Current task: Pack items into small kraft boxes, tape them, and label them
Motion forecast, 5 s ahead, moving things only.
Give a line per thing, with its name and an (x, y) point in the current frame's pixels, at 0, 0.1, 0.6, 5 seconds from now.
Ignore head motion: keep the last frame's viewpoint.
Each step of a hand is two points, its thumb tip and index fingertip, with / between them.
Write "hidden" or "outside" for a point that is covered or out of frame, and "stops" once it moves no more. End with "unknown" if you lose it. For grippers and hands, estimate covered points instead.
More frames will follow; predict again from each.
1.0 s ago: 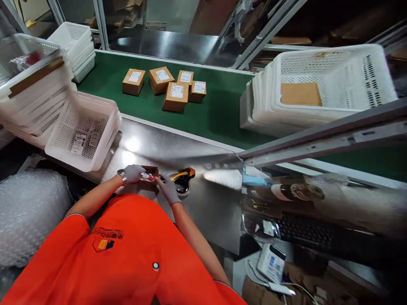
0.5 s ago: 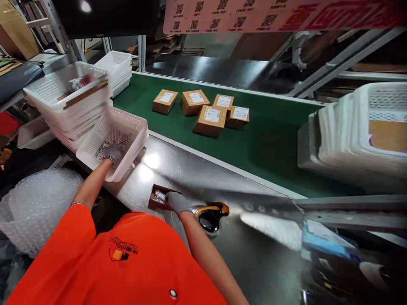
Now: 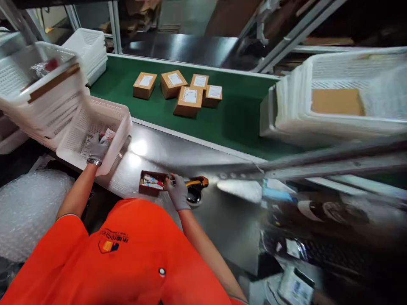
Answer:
small kraft box: (153, 183) (153, 183) (158, 185) (156, 191)
yellow tape dispenser: (195, 190) (195, 190) (195, 190) (172, 201)
red and white packet: (108, 136) (139, 154) (156, 184) hidden
left hand: (110, 140)/(108, 137) (134, 158)/(134, 153) (150, 179)/(152, 175) (148, 181)/(147, 183)
right hand: (166, 179)/(166, 175) (165, 182)/(166, 180) (167, 184)/(168, 187) (168, 208)/(169, 199)

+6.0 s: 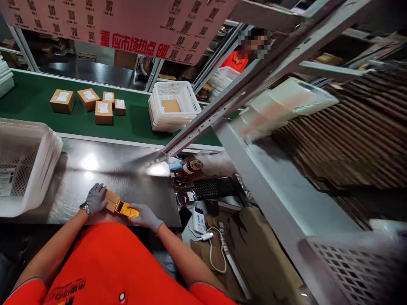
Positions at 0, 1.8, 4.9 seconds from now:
small kraft box: (111, 202) (98, 197) (93, 183)
yellow tape dispenser: (128, 211) (116, 198) (136, 177)
left hand: (106, 202)/(106, 189) (94, 204)/(96, 188) unknown
right hand: (130, 220)/(127, 209) (117, 204)/(113, 196) unknown

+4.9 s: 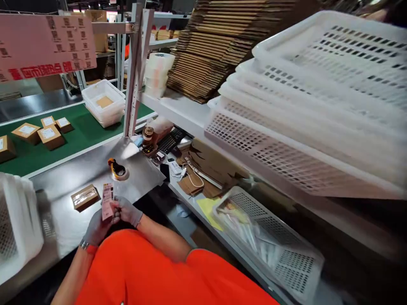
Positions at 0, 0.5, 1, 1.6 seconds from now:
white shipping label: hidden (129, 198) (139, 201) (142, 203)

